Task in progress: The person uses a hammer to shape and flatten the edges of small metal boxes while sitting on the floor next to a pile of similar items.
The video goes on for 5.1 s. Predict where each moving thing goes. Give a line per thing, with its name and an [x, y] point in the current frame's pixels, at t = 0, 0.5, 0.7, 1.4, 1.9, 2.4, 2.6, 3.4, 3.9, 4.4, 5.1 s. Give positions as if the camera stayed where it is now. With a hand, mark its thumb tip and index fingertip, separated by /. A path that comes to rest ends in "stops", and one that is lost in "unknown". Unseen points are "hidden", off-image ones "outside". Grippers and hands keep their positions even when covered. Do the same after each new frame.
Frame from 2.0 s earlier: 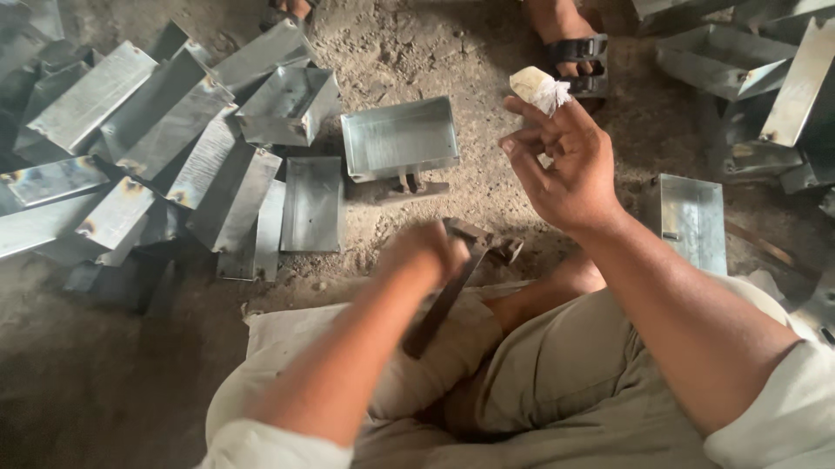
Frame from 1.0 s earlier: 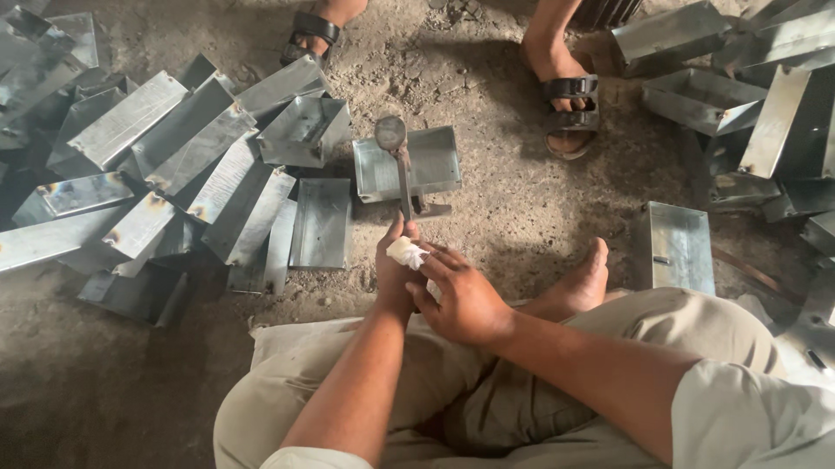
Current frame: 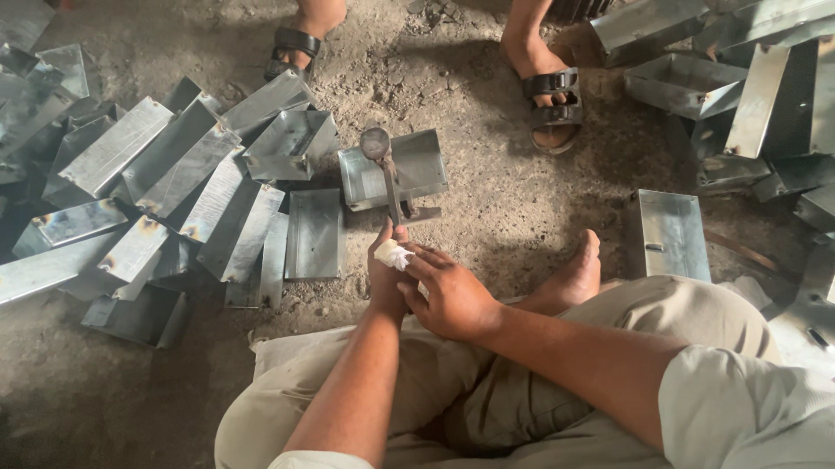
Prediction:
hammer-shaped steel punch: [390, 186] [407, 188] [400, 187] [414, 168] [436, 171] [469, 188] [470, 189] [457, 269] stops
open sheet-metal box: [391, 169] [391, 169] [391, 169] [391, 169] [391, 169] [391, 169] [391, 169] [391, 169] [399, 187] outside hidden
left hand: [383, 219]/[396, 233] [391, 218]/[403, 234] [390, 216]/[402, 226] [411, 247]/[416, 229] [428, 255]/[439, 229] [442, 262]/[436, 213] [442, 257]/[435, 213] [412, 245]/[391, 234] [393, 206]/[396, 207] outside [344, 257]/[342, 253]
right hand: [405, 288]/[395, 253] [407, 285]/[398, 253] [406, 290]/[399, 257] [413, 334]/[389, 310] [420, 344]/[398, 322] [418, 357]/[396, 333] [409, 360]/[391, 340] [413, 352]/[388, 326] [415, 348]/[395, 329] [416, 328]/[413, 320] [423, 301]/[417, 284]

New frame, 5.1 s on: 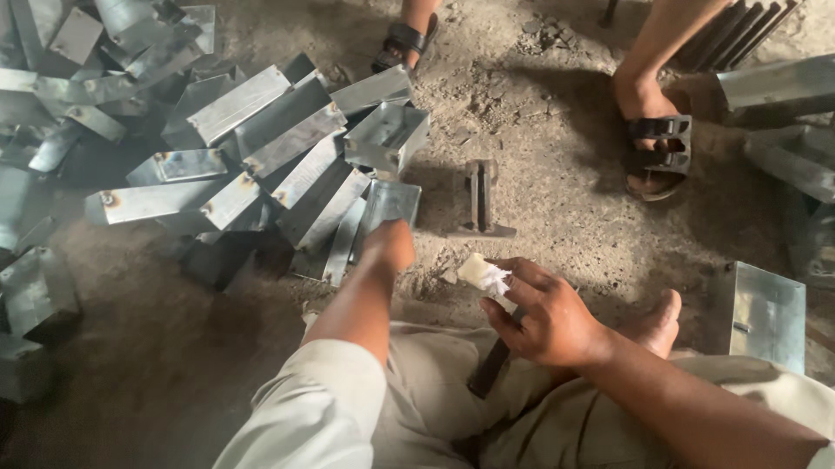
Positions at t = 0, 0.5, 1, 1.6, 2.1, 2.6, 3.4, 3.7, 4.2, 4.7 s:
hammer-shaped steel punch: [493, 362] [493, 362] [493, 362] [493, 362] [493, 362] [544, 260] [469, 186] stops
open sheet-metal box: [389, 215] [486, 179] [478, 171] [476, 167] [476, 175] stops
left hand: [403, 245]/[401, 241] [456, 185]/[463, 179] [454, 202]/[460, 196] [454, 198]/[460, 194] [482, 223]/[475, 211] [485, 221]/[478, 222] [470, 221]/[475, 240] stops
right hand: [486, 303]/[487, 284] [459, 328]/[446, 301] [465, 327]/[447, 299] [462, 328]/[451, 303] [463, 330]/[448, 299] [460, 389]/[453, 368] [459, 302]/[456, 266] stops

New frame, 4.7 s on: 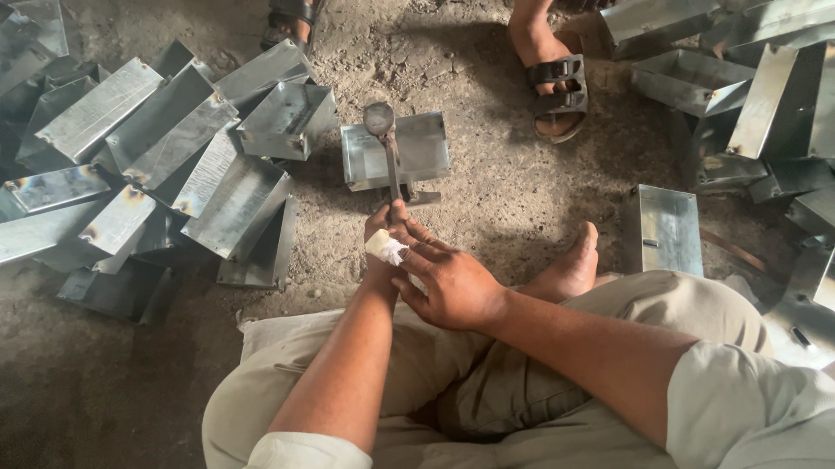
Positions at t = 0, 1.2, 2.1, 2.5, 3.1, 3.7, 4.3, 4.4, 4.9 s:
hammer-shaped steel punch: [391, 163] [328, 217] [411, 290] [407, 289] [407, 289] [407, 289] [396, 309] [413, 267] [401, 168]
open sheet-metal box: [395, 150] [391, 149] [557, 72] [659, 25] stops
open sheet-metal box: [237, 207] [237, 207] [237, 207] [258, 199] [389, 137] [394, 144] [399, 151] stops
left hand: [399, 199]/[409, 215] [338, 250]/[349, 264] [416, 272]/[395, 277] [269, 234]/[255, 224] [371, 174]/[377, 168] [370, 179]/[377, 176] [417, 271]/[404, 255] [415, 294]/[411, 285] [412, 217]/[412, 196]
right hand: [400, 283]/[392, 244] [428, 170]/[421, 149] [614, 83]/[595, 88] [517, 193]/[522, 167] [527, 187]/[535, 164] [523, 188]/[531, 163] [522, 188]/[530, 163] [522, 188]/[530, 165] [483, 181]/[493, 137]

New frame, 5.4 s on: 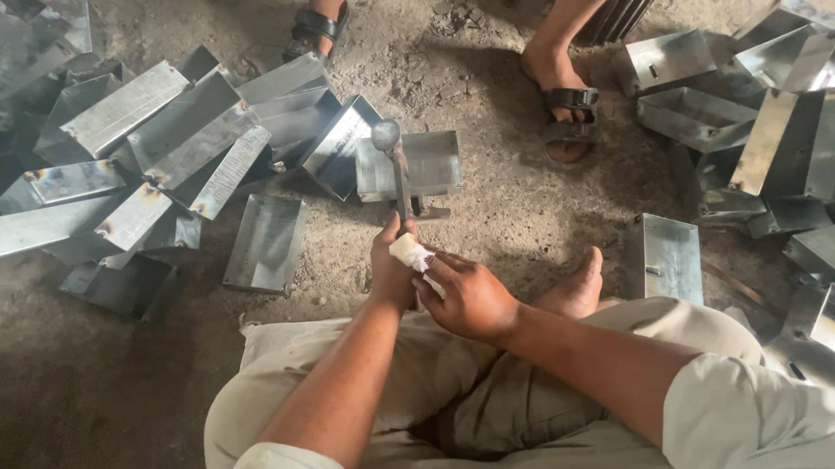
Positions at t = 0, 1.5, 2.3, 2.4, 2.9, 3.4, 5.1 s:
hammer-shaped steel punch: [398, 180] [409, 182] [409, 191] [422, 197] [410, 206] [413, 231] [456, 314]
open sheet-metal box: [408, 165] [408, 165] [408, 165] [408, 165] [408, 165] [473, 193] hidden
left hand: [406, 218]/[414, 217] [413, 220]/[422, 223] [407, 229]/[420, 233] [411, 229]/[420, 240] [398, 237]/[410, 251] [396, 255]/[407, 266] [289, 231]/[268, 235]
right hand: [420, 285]/[415, 254] [423, 282]/[413, 250] [427, 295]/[419, 275] [424, 295]/[414, 273] [508, 213]/[519, 194] [489, 221]/[481, 197] [564, 156]/[553, 154]

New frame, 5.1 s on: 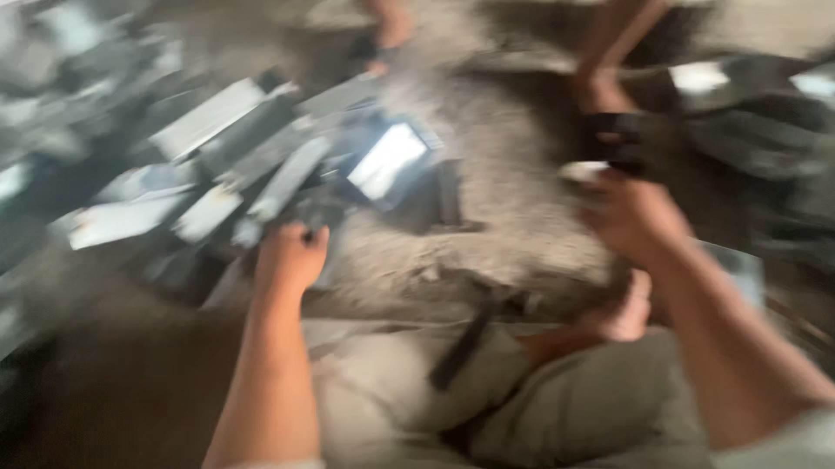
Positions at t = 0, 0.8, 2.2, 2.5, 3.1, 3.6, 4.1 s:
hammer-shaped steel punch: [476, 326] [476, 326] [468, 323] [486, 292] [430, 195] [439, 191] [441, 188]
open sheet-metal box: [311, 234] [366, 234] [446, 178] stops
left hand: [326, 234]/[307, 237] [360, 249]/[354, 246] [475, 311]/[463, 301] [479, 313]/[480, 280] [433, 228]/[438, 238] [432, 221]/[440, 235] [441, 224]/[445, 238]
right hand: [597, 179]/[587, 176] [577, 208]/[597, 176] [583, 206]/[599, 174] [581, 200]/[596, 169] [433, 301]/[430, 269] [438, 297]/[435, 262] [439, 296]/[435, 259]

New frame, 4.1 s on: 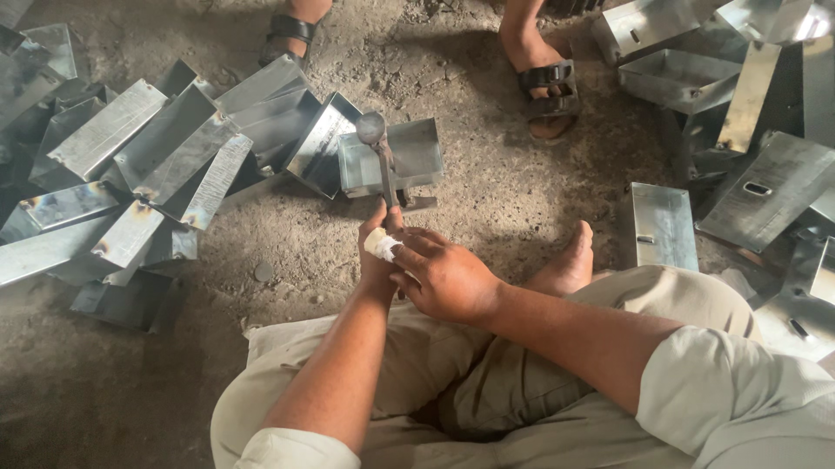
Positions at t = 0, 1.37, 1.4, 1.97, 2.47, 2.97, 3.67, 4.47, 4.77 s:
hammer-shaped steel punch: [385, 169] [453, 288] stops
open sheet-metal box: [390, 156] [389, 169] [388, 170] [497, 168] outside outside hidden hidden hidden
open sheet-metal box: [322, 143] [322, 143] [322, 143] [343, 142] [355, 166] [377, 177] [400, 156] [395, 149] [397, 146]
left hand: [392, 206]/[399, 220] [432, 324]/[424, 317] [431, 316]/[420, 312] [347, 202]/[343, 197] [391, 173]/[382, 178] [358, 186]/[354, 184] [385, 192]/[389, 187] [384, 179]/[389, 181] [387, 177]/[390, 176]
right hand: [398, 280]/[387, 243] [417, 196]/[393, 180] [416, 193]/[392, 177] [524, 144]/[526, 93] outside [540, 162]/[537, 142] [512, 164]/[518, 144] [517, 158]/[533, 146] [517, 161]/[523, 144]

